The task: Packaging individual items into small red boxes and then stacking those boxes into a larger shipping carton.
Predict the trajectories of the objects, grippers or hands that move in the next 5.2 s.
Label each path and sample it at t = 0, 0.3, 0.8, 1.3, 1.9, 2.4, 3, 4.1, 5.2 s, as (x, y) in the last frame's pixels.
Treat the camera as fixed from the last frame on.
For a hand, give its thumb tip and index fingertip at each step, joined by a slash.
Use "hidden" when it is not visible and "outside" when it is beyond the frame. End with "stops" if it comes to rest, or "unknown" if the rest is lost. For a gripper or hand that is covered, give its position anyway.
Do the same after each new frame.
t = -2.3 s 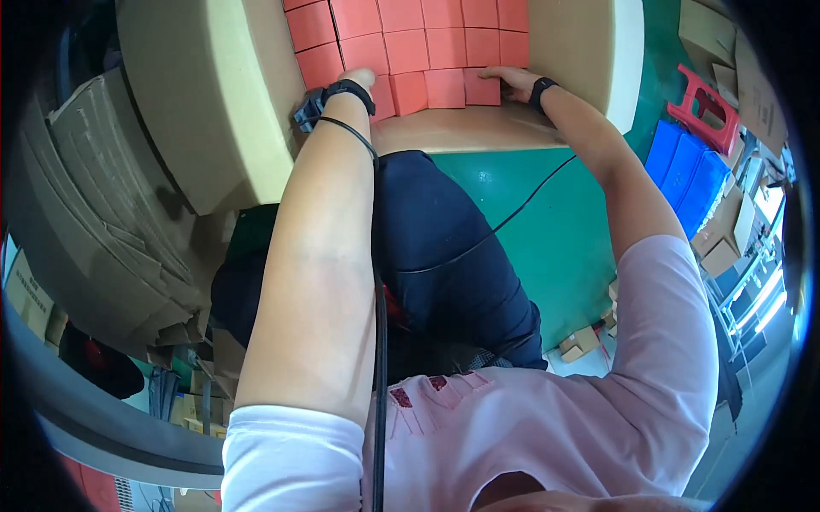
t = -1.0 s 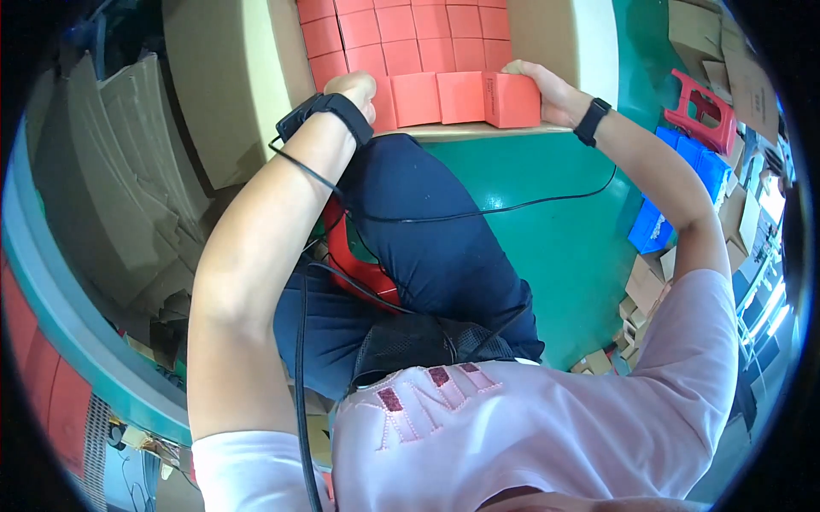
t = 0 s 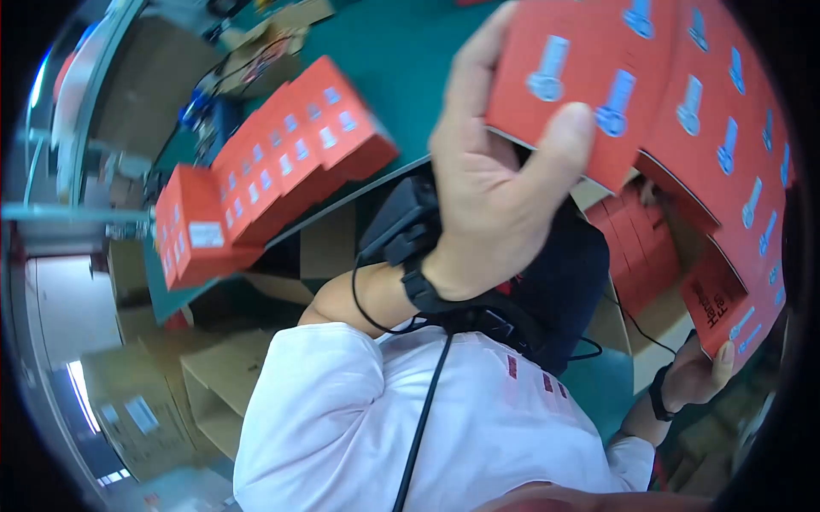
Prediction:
row of red boxes: (698, 147) (341, 105) (267, 144) (275, 102) stops
left hand: (590, 133)/(531, 24) (194, 218)/(175, 189) (221, 224)/(173, 216) (363, 177)/(362, 133) (653, 223)/(647, 210) (600, 212)/(586, 197) (610, 233)/(586, 195) (585, 243)/(574, 237) (619, 249)/(606, 247)
right hand: (727, 354)/(749, 306) (560, 175)/(591, 38) (339, 62)/(342, 42) (419, 65)/(470, 38) (649, 302)/(644, 317) (632, 286)/(632, 300) (629, 296)/(637, 321) (631, 289)/(619, 305) (632, 293)/(610, 322)

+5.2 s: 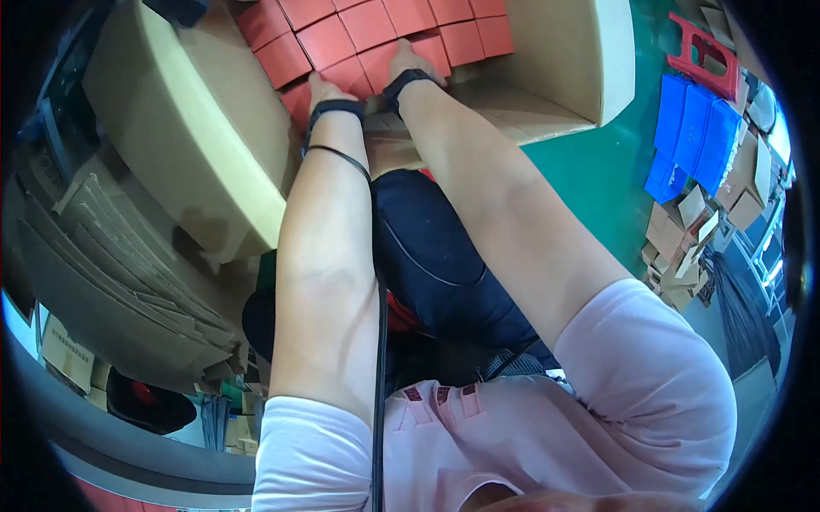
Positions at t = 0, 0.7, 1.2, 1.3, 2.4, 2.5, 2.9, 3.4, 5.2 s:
row of red boxes: (365, 74) (358, 90) (355, 95) (371, 90) (374, 82) (372, 82) (557, 290) outside outside
left hand: (349, 57)/(343, 68) (307, 95)/(322, 114) (312, 97)/(333, 115) (312, 96)/(332, 110) (297, 89)/(321, 97) (301, 84)/(330, 100) (469, 360)/(347, 279) outside outside
right hand: (434, 35)/(470, 79) (385, 50)/(438, 90) (388, 59)/(397, 82) (394, 59)/(397, 85) (415, 32)/(406, 48) (449, 28)/(420, 46) (669, 220)/(613, 137) unknown

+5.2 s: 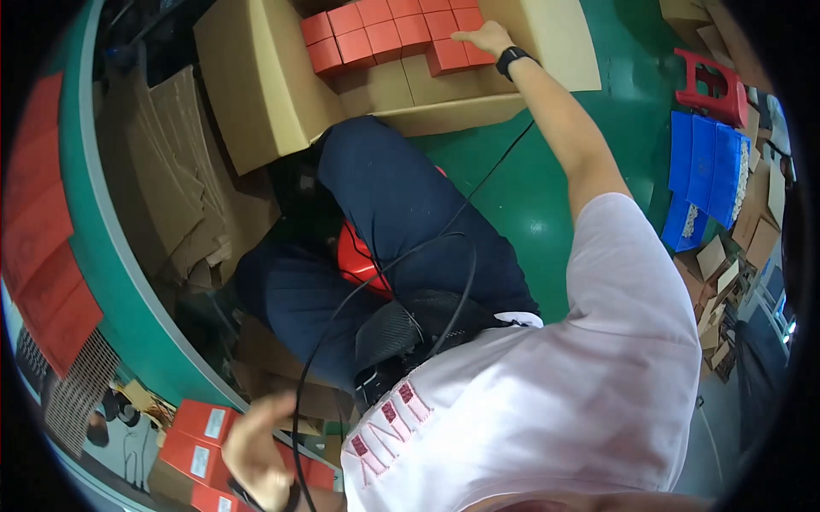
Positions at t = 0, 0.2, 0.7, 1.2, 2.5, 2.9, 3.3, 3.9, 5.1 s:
red handheld fan box: (448, 56) (448, 56) (451, 53) (442, 51) (442, 74) (412, 66) (325, 63) (129, 343) (211, 496)
red handheld fan box: (479, 52) (479, 52) (479, 52) (479, 52) (479, 52) (479, 52) (481, 57) (483, 64) (157, 486)
left hand: (271, 471)/(251, 397) (285, 169)/(296, 144) (378, 64)/(379, 71) (385, 77)/(384, 87) (369, 71)/(372, 82) (351, 57)/(362, 88) (300, 56)/(321, 57) (219, 392)/(140, 343) outside
right hand: (448, 39)/(473, 36) (459, 43)/(490, 43) (455, 62)/(500, 47) (433, 71)/(479, 41) (458, 92)/(458, 75) (431, 74)/(435, 50) (434, 56)/(442, 56) (488, 80)/(485, 49) (187, 491)/(138, 473)

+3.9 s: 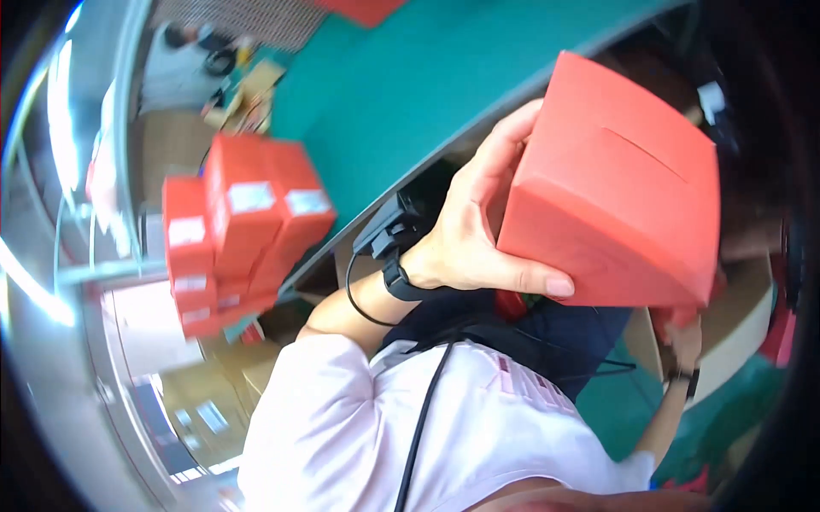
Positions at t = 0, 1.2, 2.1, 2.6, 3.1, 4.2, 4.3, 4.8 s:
red handheld fan box: (615, 189) (204, 200) (186, 205) stops
red handheld fan box: (679, 316) (194, 134) (343, 91) (355, 96) (362, 115) (413, 47) (429, 52) (430, 63)
left hand: (532, 273)/(505, 129) (158, 191)/(143, 187) unknown
right hand: (670, 326)/(689, 313) (214, 184)/(217, 106) (339, 140)/(380, 32) (314, 116)/(337, 38) (305, 100)/(333, 56) (80, 290)/(88, 269) (83, 326)/(86, 303) unknown

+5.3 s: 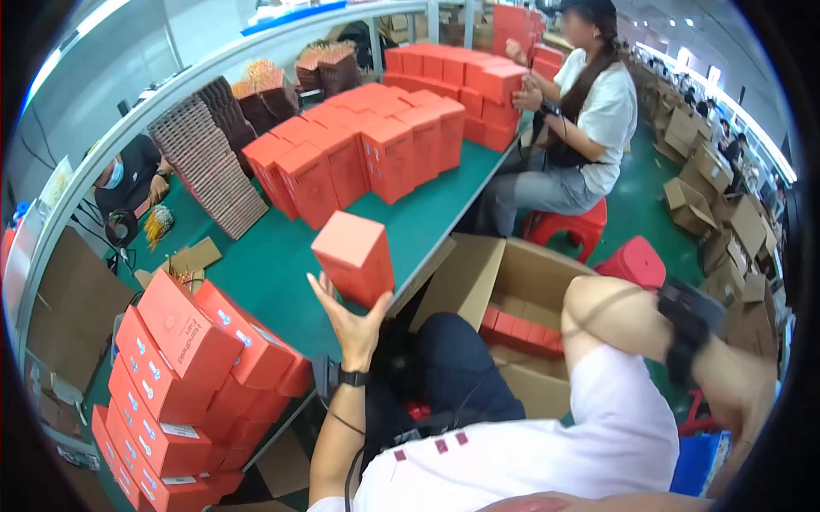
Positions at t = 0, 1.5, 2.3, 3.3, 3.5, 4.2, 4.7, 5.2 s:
red handheld fan box: (355, 259) (364, 287) (358, 284) (370, 299) (378, 304) (384, 308) (387, 312) (390, 313)
left hand: (384, 293)/(308, 273) (402, 306)/(395, 252) (413, 298)/(403, 244) (400, 318)/(398, 265) (401, 327)/(402, 273) (402, 338)/(406, 286) (398, 346)/(402, 291) (400, 345)/(401, 289)
right hand: (623, 291)/(613, 266) (401, 280)/(394, 262) (409, 291)/(397, 282) (402, 291)/(398, 281) (403, 302)/(396, 286) (410, 310)/(402, 299) (408, 313)/(397, 305) (409, 307)/(407, 291)

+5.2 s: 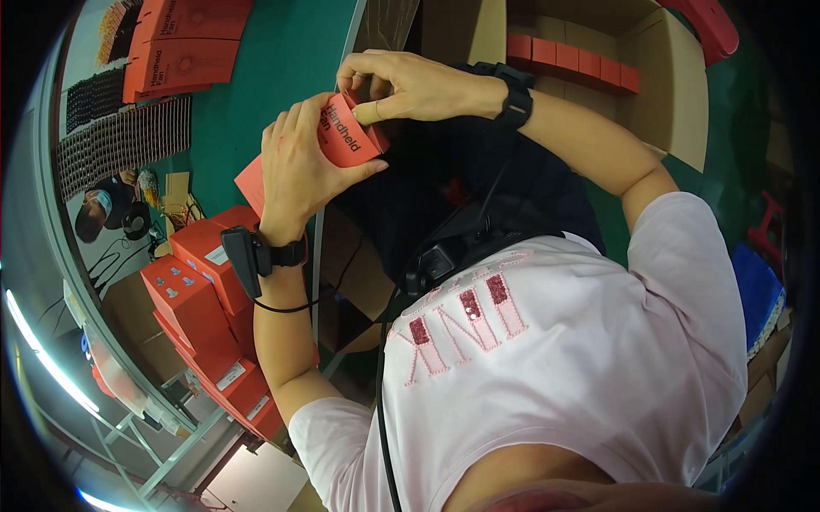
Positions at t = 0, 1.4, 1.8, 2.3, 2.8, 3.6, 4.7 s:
red handheld fan box: (314, 154) (269, 139) (237, 159) (229, 169) stops
clear plastic tray: hidden (317, 89) (290, 65) (289, 68) (292, 56) (292, 56) hidden
gray handheld fan in white sleeve: hidden hidden (301, 68) (288, 68) (224, 79) (290, 155) (318, 164)
left hand: (374, 163)/(333, 98) (335, 144)/(275, 85) (293, 139)/(239, 98) (305, 78)/(257, 64) (278, 52)/(177, 67) (208, 172)/(227, 119) (228, 166)/(235, 131)
right hand: (354, 116)/(349, 92) (342, 118)/(300, 88) (328, 18)/(316, 16) (299, 39)/(301, 33) (178, 77)/(185, 63) (350, 170)/(338, 121) (384, 191)/(372, 177)

